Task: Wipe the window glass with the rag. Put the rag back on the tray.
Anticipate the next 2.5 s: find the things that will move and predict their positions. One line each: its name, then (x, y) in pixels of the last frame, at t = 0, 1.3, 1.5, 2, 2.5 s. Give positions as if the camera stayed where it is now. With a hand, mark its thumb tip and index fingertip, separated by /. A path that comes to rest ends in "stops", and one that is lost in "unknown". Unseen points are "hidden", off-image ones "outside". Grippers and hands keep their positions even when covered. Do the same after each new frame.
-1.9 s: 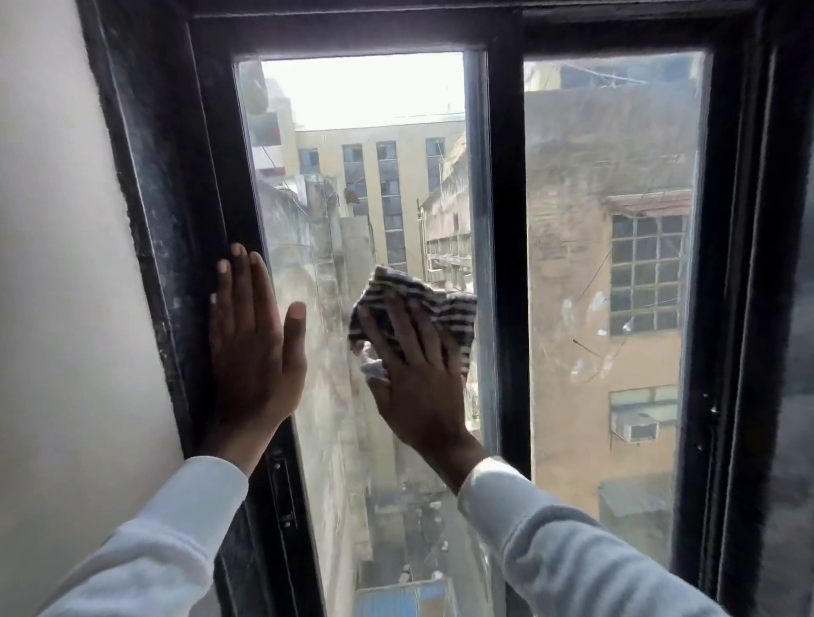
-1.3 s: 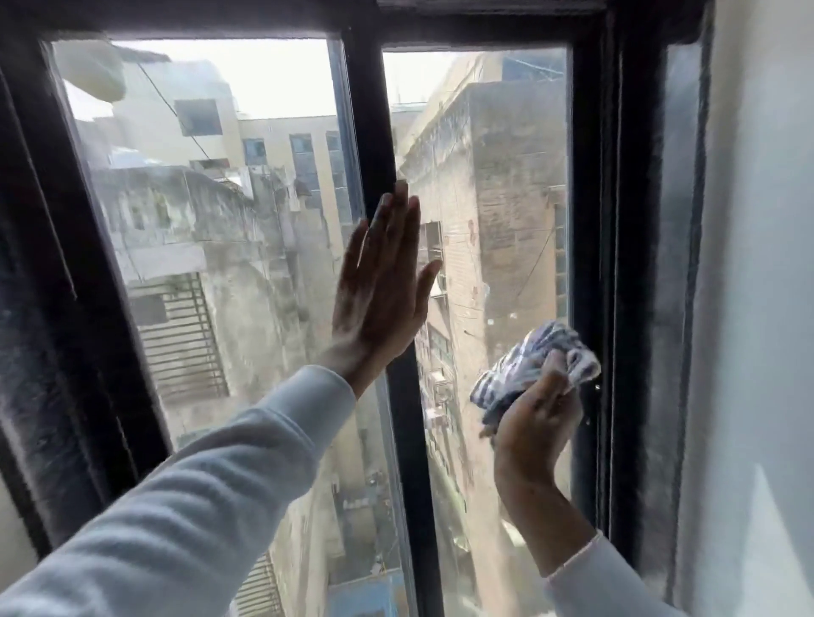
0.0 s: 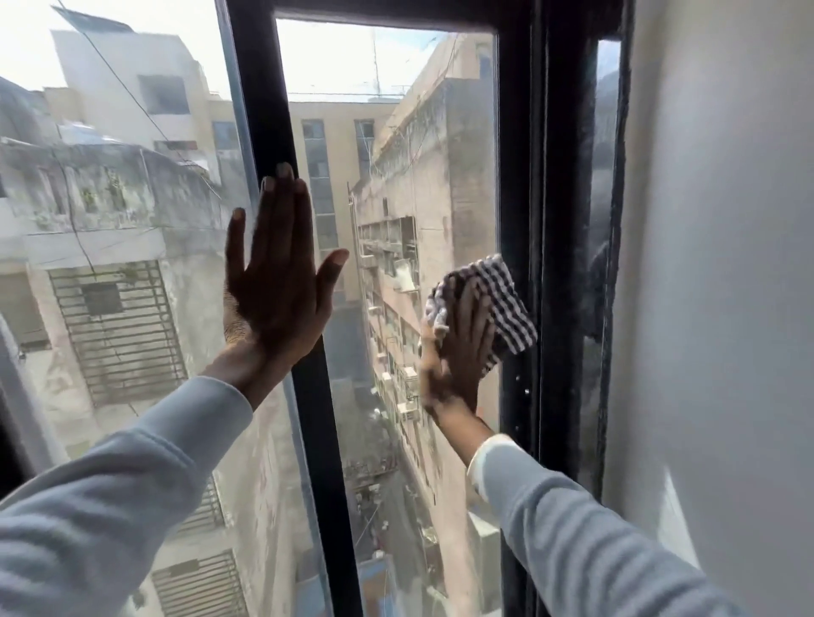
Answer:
checkered rag: (481, 312) (479, 443) (629, 614) outside outside
left hand: (340, 248)/(291, 178) (377, 299)/(390, 342) (500, 453)/(501, 487) outside outside
right hand: (432, 327)/(453, 288) (549, 414)/(510, 404) outside/(701, 586) outside outside

